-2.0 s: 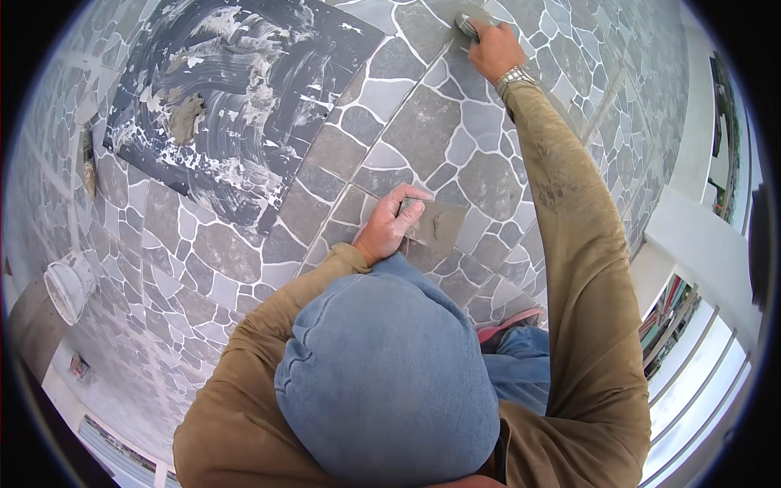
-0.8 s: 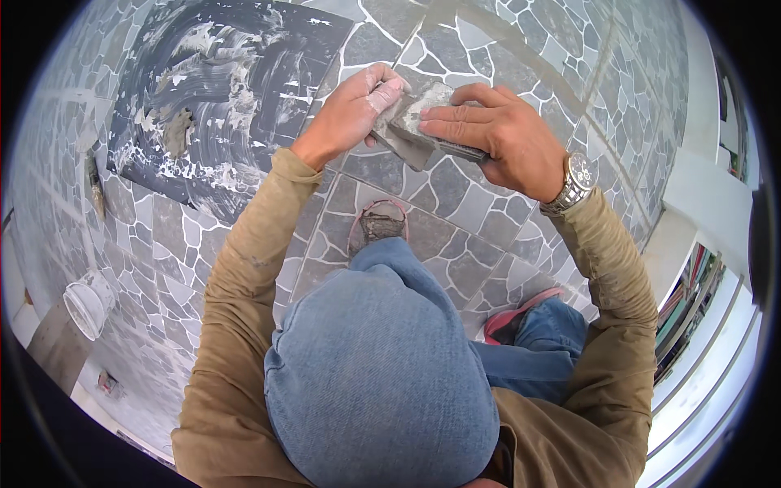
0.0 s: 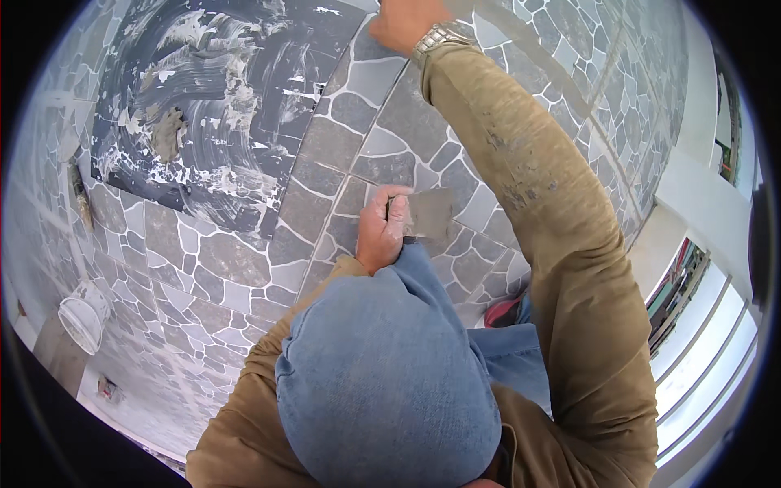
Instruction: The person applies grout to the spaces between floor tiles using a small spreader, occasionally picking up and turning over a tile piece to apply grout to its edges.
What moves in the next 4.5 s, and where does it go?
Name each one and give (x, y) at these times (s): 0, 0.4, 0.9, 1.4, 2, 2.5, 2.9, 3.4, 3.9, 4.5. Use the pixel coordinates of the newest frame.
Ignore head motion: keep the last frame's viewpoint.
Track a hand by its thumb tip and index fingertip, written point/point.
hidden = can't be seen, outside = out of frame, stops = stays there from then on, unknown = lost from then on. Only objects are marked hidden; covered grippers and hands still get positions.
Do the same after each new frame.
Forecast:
dark rubber grout spreader: hidden hidden outside (472, 12) outside outside (430, 37) (446, 19) (445, 46) (490, 116)
grout-covered flat rectangular scraper: (422, 213) (406, 211) (427, 206) (421, 208) (423, 210) (423, 209) (424, 211) (417, 208) (423, 209) (414, 204)
left hand: (403, 199)/(411, 196) (398, 196)/(404, 190) (405, 192)/(412, 188) (400, 195)/(408, 191) (401, 195)/(410, 191) (400, 194)/(410, 189) (400, 194)/(409, 190) (390, 192)/(403, 189) (404, 193)/(410, 192) (406, 192)/(398, 181)
right hand: (391, 19)/(397, 17) (366, 58)/(389, 40) (468, 2)/outside (472, 30)/(469, 17) (498, 7)/outside outside (440, 52)/(435, 29) (452, 35)/(450, 16) (458, 68)/(447, 41) (503, 142)/(499, 113)

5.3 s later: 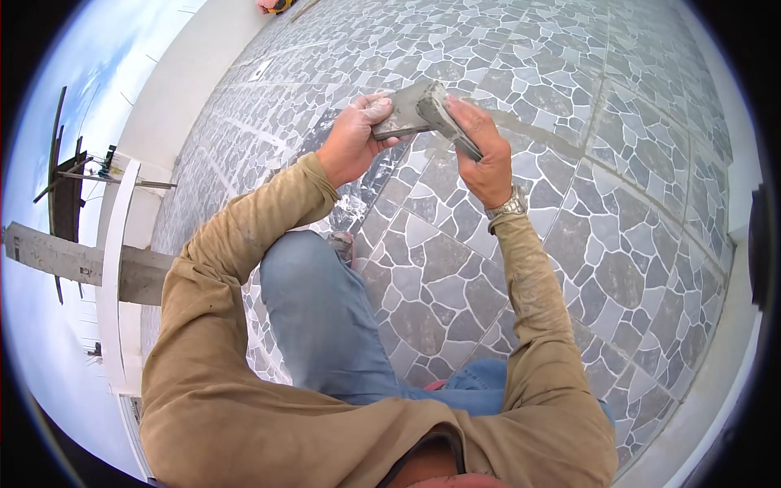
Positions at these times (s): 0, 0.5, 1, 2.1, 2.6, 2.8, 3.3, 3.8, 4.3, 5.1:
dark rubber grout spreader: (449, 124) (462, 133) (446, 166) (430, 150) (420, 153) (417, 159) (390, 181) (450, 143) (412, 191) (398, 207)
grout-covered flat rectangular scraper: (403, 111) (392, 124) (403, 149) (384, 207) (387, 259) (391, 265) (398, 273) (395, 280) stops
left hand: (389, 101)/(396, 100) (380, 119)/(389, 111) (397, 150)/(403, 139) (379, 216)/(387, 197) (384, 265)/(401, 250) (384, 269)/(401, 260) (380, 281)/(398, 272) (386, 278)/(407, 272) (387, 278)/(407, 270) (386, 277)/(401, 276)
right hand: (465, 144)/(449, 105) (470, 136)/(466, 133) (457, 162)/(452, 164) (436, 147)/(438, 150) (419, 162)/(430, 157) (415, 169)/(425, 161) (387, 194)/(400, 182) (447, 155)/(449, 147) (415, 204)/(416, 190) (399, 222)/(400, 200)

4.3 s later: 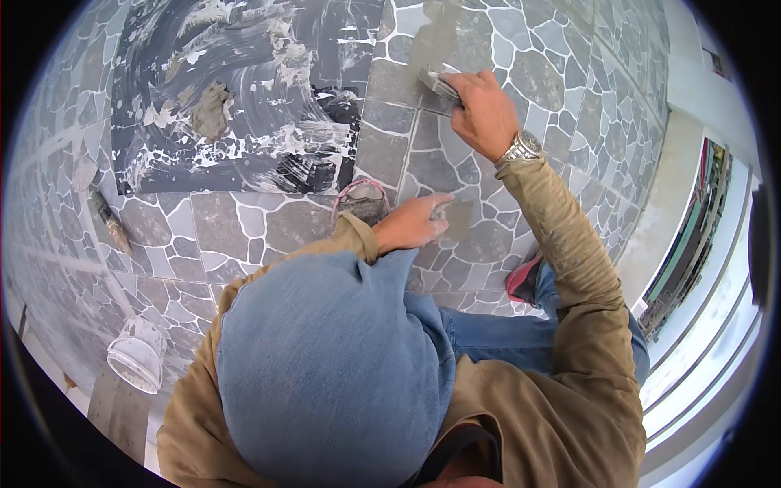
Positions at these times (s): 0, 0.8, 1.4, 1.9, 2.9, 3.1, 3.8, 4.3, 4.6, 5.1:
dark rubber grout spreader: (441, 87) (421, 118) (449, 91) outside outside outside (443, 86) (437, 127) (435, 58) (472, 7)
right hand: (460, 109)/(448, 84) (435, 143)/(426, 106) (459, 117)/(456, 83) (482, 11)/outside outside outside (468, 104)/(446, 77) (463, 128)/(444, 104) (455, 77)/(442, 58) (486, 23)/(471, 5)

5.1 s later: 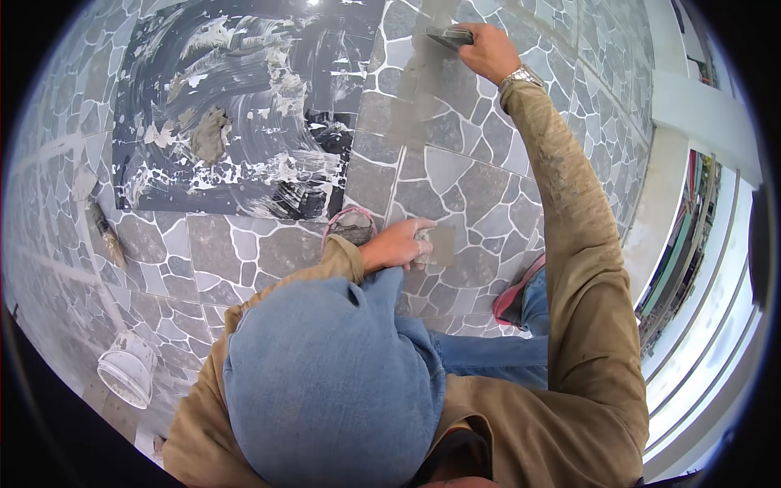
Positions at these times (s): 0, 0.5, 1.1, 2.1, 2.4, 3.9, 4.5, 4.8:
dark rubber grout spreader: (450, 38) (477, 100) (528, 127) (341, 94) (339, 99) (329, 62) (327, 75) (307, 109)
grout-covered flat rectangular scraper: (436, 244) (436, 233) (450, 115) (173, 242) (178, 230) (204, 193) (195, 200) (169, 204)
left hand: (430, 247)/(434, 226) (427, 233)/(433, 217) (426, 125)/(439, 97) (222, 182)/(204, 143) (232, 172)/(216, 131) (250, 162)/(239, 127) (212, 164)/(221, 133) (199, 171)/(184, 145)
right hand: (464, 53)/(449, 36) (490, 120)/(475, 97) (544, 144)/(530, 110) (348, 58)/(340, 68) (349, 60)/(350, 71) (348, 34)/(344, 44) (339, 62)/(328, 37) (322, 108)/(308, 80)

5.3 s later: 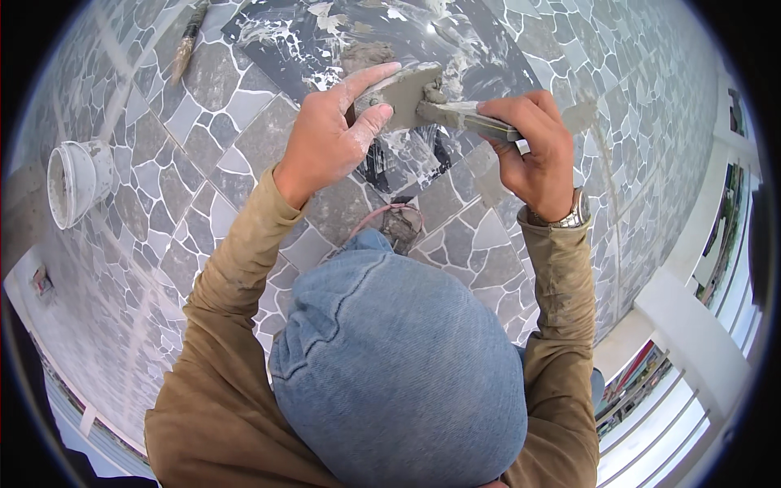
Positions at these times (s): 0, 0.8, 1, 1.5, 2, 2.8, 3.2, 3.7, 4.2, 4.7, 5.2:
dark rubber grout spreader: (470, 121) (409, 51) (410, 63) (415, 47) (434, 56) (428, 51) (392, 45) (400, 58) (430, 57) (458, 53) (469, 30)
grout-covered flat rectangular scraper: (398, 98) (436, 221) (437, 222) (432, 214) (344, 159) (344, 159) (344, 159) (344, 159) (338, 140) (382, 60) (335, 52)
left hand: (383, 110)/(389, 74) (434, 223)/(442, 200) (436, 221)/(444, 200) (431, 213)/(438, 199) (359, 105)/(352, 99) (316, 33)/(311, 28) (243, 50)/(237, 43) (354, 167)/(351, 120) (338, 137)/(339, 122) (373, 60)/(385, 51) (327, 58)/(337, 43)
right hand: (501, 137)/(487, 112) (422, 64)/(416, 45) (432, 76)/(401, 63) (430, 57)/(410, 37) (436, 55)/(434, 42) (430, 54)/(430, 37) (423, 54)/(406, 35) (421, 68)/(395, 57) (454, 61)/(428, 46) (466, 69)/(456, 39) (485, 47)/(475, 34)

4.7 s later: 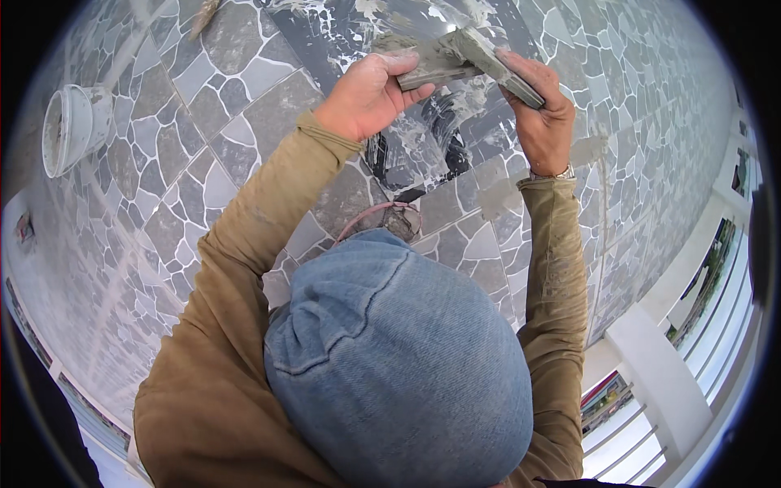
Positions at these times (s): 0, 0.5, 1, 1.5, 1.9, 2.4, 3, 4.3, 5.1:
dark rubber grout spreader: (500, 70) (514, 49) (511, 64) (500, 91) (531, 57) (513, 158) (517, 51) (508, 108) (453, 88)
grout-covered flat rectangular scraper: (433, 61) (390, 41) (408, 66) (396, 53) (445, 72) (427, 56) (341, 63) (458, 111) (326, 34)
left hand: (411, 54)/(424, 48) (366, 42)/(377, 29) (393, 53)/(404, 45) (374, 43)/(388, 34) (413, 63)/(433, 60) (403, 41)/(421, 28) (314, 66)/(334, 57) (420, 93)/(445, 98) (294, 37)/(321, 27)
right hand: (503, 87)/(503, 56) (527, 70)/(519, 54) (543, 70)/(533, 57) (512, 94)/(518, 78) (533, 85)/(540, 69) (536, 120)/(520, 98) (532, 64)/(525, 50) (516, 135)/(513, 99) (493, 102)/(463, 75)

